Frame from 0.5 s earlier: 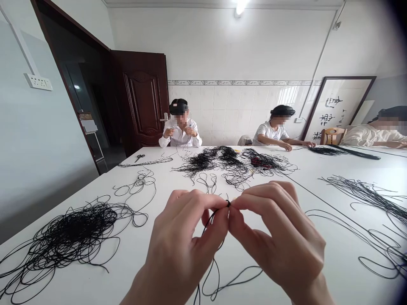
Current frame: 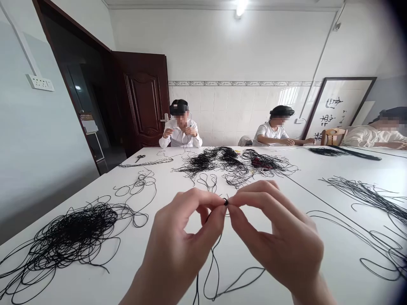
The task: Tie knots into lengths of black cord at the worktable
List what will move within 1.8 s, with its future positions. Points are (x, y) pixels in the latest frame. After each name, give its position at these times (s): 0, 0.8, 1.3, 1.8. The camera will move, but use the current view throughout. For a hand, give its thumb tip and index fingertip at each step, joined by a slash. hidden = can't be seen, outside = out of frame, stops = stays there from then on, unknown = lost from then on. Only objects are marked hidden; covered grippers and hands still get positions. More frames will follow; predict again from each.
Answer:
left hand: (216, 206)/(225, 213) (221, 203)/(228, 211) (220, 208)/(227, 216) (214, 213)/(222, 225)
right hand: (235, 202)/(234, 213) (237, 200)/(235, 210) (236, 202)/(235, 215) (234, 209)/(236, 221)

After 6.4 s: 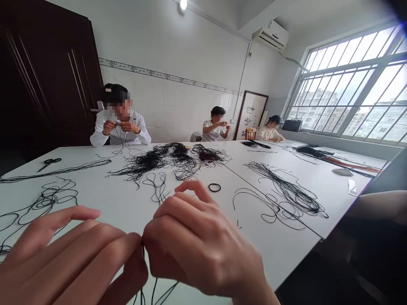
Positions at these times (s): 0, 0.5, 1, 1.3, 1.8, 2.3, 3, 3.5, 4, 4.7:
length of black cord: (142, 246) (136, 262) (136, 247) (141, 243) (142, 249) (134, 245) (128, 238) (135, 245) (134, 233) (137, 226)
right hand: (147, 232)/(153, 243) (147, 248)/(150, 269) (143, 243)/(147, 249) (148, 239)/(147, 247) (148, 242)/(150, 261) (148, 236)/(139, 255) (145, 228)/(135, 240) (147, 237)/(138, 256) (148, 227)/(138, 248) (148, 218)/(138, 234)

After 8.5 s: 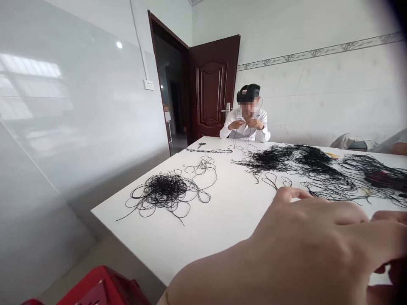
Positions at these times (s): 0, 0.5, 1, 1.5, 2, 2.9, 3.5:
length of black cord: hidden hidden (400, 224) (401, 245) outside (399, 220) outside

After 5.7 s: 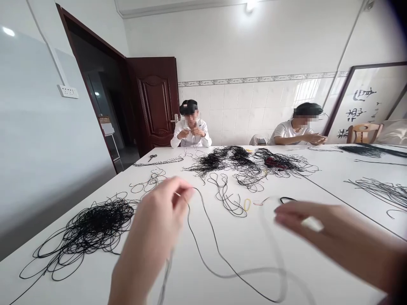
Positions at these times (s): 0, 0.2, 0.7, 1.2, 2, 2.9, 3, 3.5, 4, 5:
length of black cord: (193, 189) (236, 214) (241, 216) (238, 216) (239, 219) (231, 212) (233, 211) (230, 203) (231, 200) (208, 179)
left hand: (187, 190)/(186, 200) (231, 212)/(232, 225) (235, 218)/(236, 235) (234, 213)/(233, 226) (232, 220)/(234, 234) (226, 205)/(218, 221) (229, 202)/(222, 218) (225, 191)/(220, 209) (228, 195)/(224, 213) (207, 181)/(202, 195)

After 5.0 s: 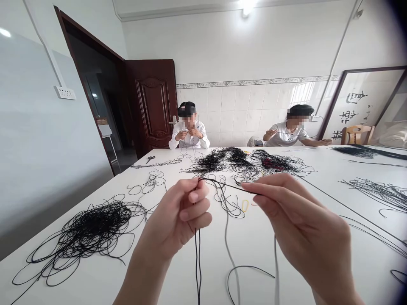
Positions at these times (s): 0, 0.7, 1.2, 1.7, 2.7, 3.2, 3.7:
length of black cord: (207, 180) (239, 205) (239, 207) (239, 207) (240, 208) (238, 203) (239, 200)
left hand: (205, 181)/(200, 195) (240, 202)/(240, 209) (238, 202)/(240, 218) (240, 202)/(240, 219) (239, 206)/(233, 221) (240, 198)/(234, 213) (238, 197)/(236, 209)
right hand: (253, 196)/(243, 191) (255, 201)/(249, 208) (246, 199)/(247, 208) (244, 201)/(246, 209) (257, 197)/(252, 200) (243, 203)/(230, 202) (238, 199)/(239, 211)

